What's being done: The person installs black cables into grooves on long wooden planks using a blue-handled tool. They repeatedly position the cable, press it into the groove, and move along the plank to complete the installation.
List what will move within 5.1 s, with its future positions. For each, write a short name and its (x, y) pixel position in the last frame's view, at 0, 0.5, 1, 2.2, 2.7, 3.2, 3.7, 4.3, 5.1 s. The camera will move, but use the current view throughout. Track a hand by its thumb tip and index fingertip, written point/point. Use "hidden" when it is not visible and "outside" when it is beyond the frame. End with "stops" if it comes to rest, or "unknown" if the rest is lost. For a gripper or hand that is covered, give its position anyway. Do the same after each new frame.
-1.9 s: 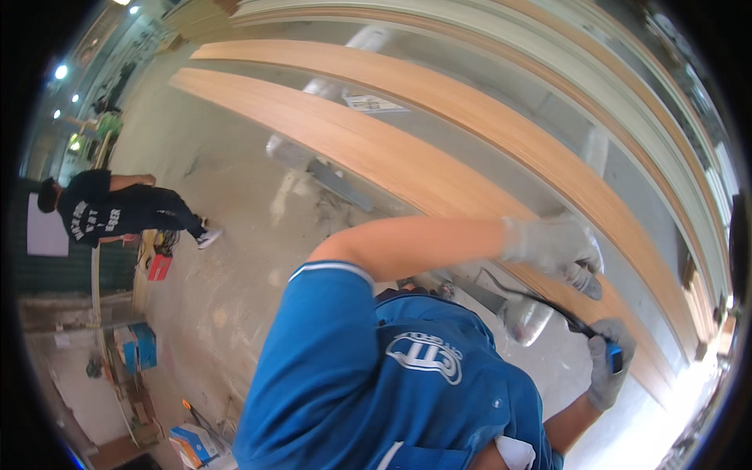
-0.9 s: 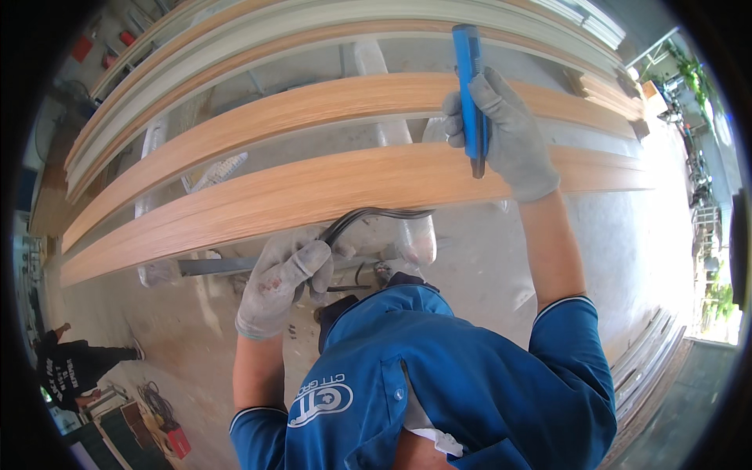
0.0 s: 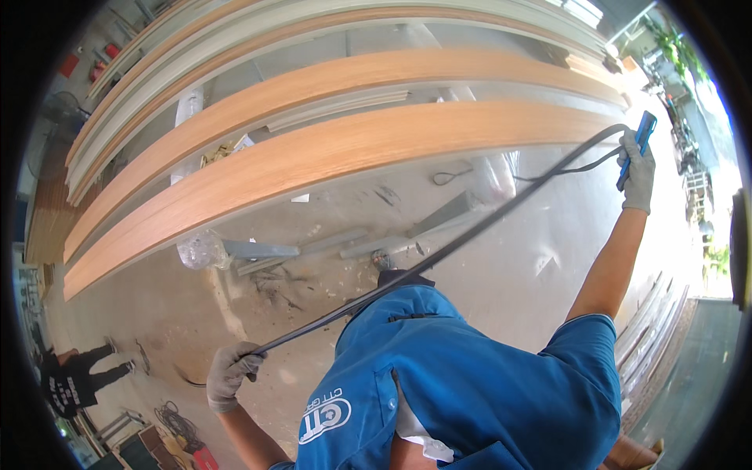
blue utility knife: (637, 148) (635, 175) (662, 220) (602, 48) outside (336, 110) (176, 307) (101, 228) (96, 232)
long black rubber strip: (452, 247) (485, 194) (575, 230) (557, 102) (540, 193) (320, 329) (176, 343) (109, 319) (79, 268)
left hand: (259, 354)/(261, 354) (244, 278)/(242, 274) (391, 247)/(363, 235) (599, 165)/(590, 152) (523, 297)/(507, 290) (402, 383)/(393, 379) (189, 353)/(172, 353) (117, 373)/(120, 367) (62, 287)/(62, 284)
right hand: (625, 129)/(624, 130) (627, 163)/(628, 160) (661, 205)/(660, 205) (597, 53)/(595, 52) (481, 13)/(480, 15) (335, 145)/(320, 112) (190, 324)/(168, 321) (110, 250)/(109, 235) (99, 246)/(98, 234)

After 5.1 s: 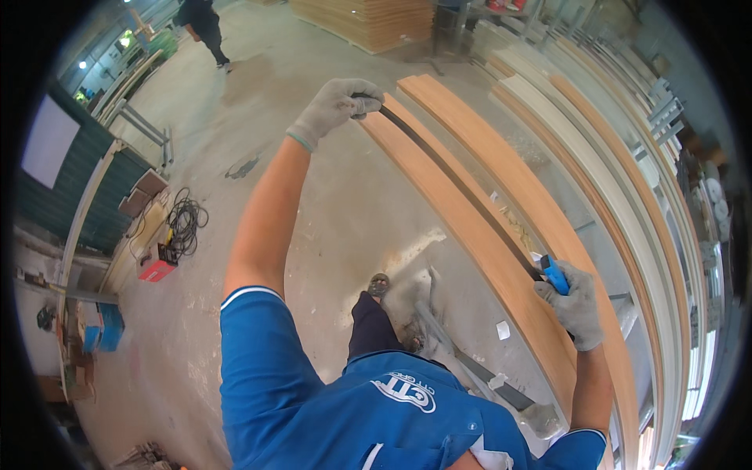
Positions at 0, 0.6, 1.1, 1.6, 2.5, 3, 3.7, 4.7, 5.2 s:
blue utility knife: (556, 278) (463, 141) (416, 126) (426, 113) (404, 106) (442, 155) (420, 119) (406, 118) (400, 114)
long black rubber strip: (464, 190) (433, 159) (427, 155) (419, 142) (417, 134) (417, 142) (429, 151) stops
right hand: (538, 286)/(545, 269) (456, 145)/(462, 133) (419, 136)/(417, 115) (421, 113)/(423, 110) (398, 111)/(398, 102) (444, 161)/(436, 141) (410, 127)/(414, 118) (405, 123)/(405, 114) (397, 119)/(397, 109)

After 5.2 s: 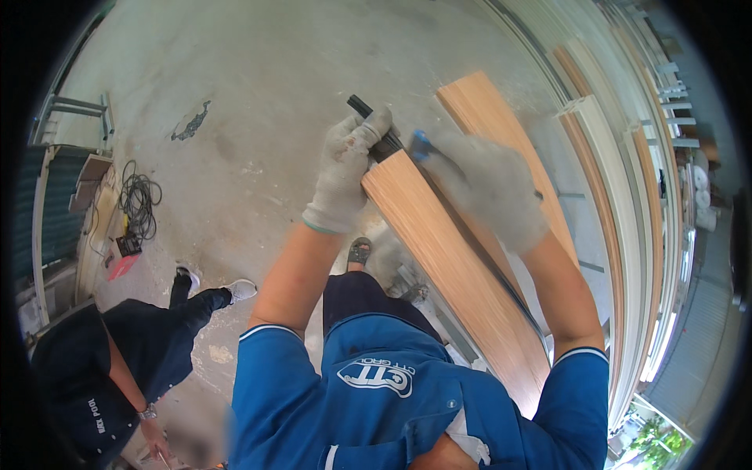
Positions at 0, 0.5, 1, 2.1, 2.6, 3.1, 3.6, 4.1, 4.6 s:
blue utility knife: (437, 156) (458, 187) (501, 270) (557, 341) (616, 354) (605, 367) (520, 287) (552, 375) (554, 384)
long black rubber strip: (472, 239) (473, 239) (466, 242) (472, 269) (496, 301) (528, 339) (517, 322) (518, 331) (526, 361)
left hand: (383, 111)/(392, 128) (386, 110)/(393, 132) (375, 106)/(384, 125) (352, 95)/(364, 100) (538, 351)/(536, 337) (557, 400)/(560, 393) (548, 403)/(551, 397) (546, 399)/(553, 392) (551, 405)/(554, 398)
right hand: (433, 168)/(432, 143) (451, 190)/(451, 167) (496, 275)/(498, 255) (550, 346)/(557, 326) (604, 362)/(623, 338) (597, 372)/(608, 356) (518, 298)/(516, 278) (545, 377)/(550, 366) (553, 386)/(554, 376)

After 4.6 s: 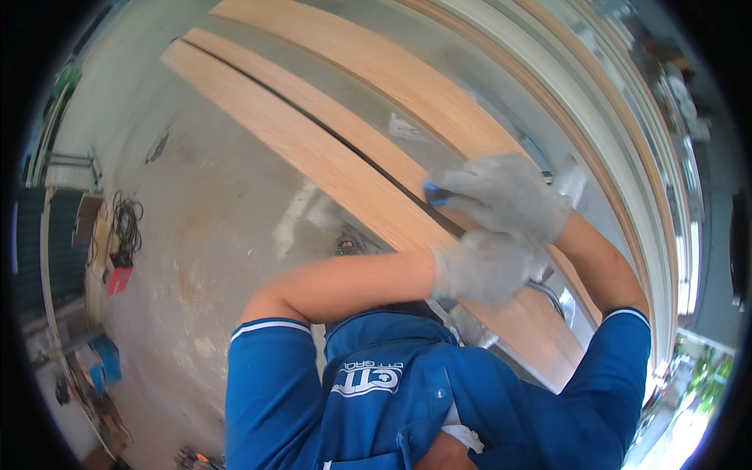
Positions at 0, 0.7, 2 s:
blue utility knife: (450, 196) (576, 234) (490, 237)
long black rubber strip: (417, 201) (502, 263) (505, 277)
left hand: (510, 279)/(512, 266) (560, 341)/(560, 334) (559, 344)/(560, 337)
right hand: (449, 199)/(439, 180) (577, 247)/(579, 223) (491, 250)/(485, 229)

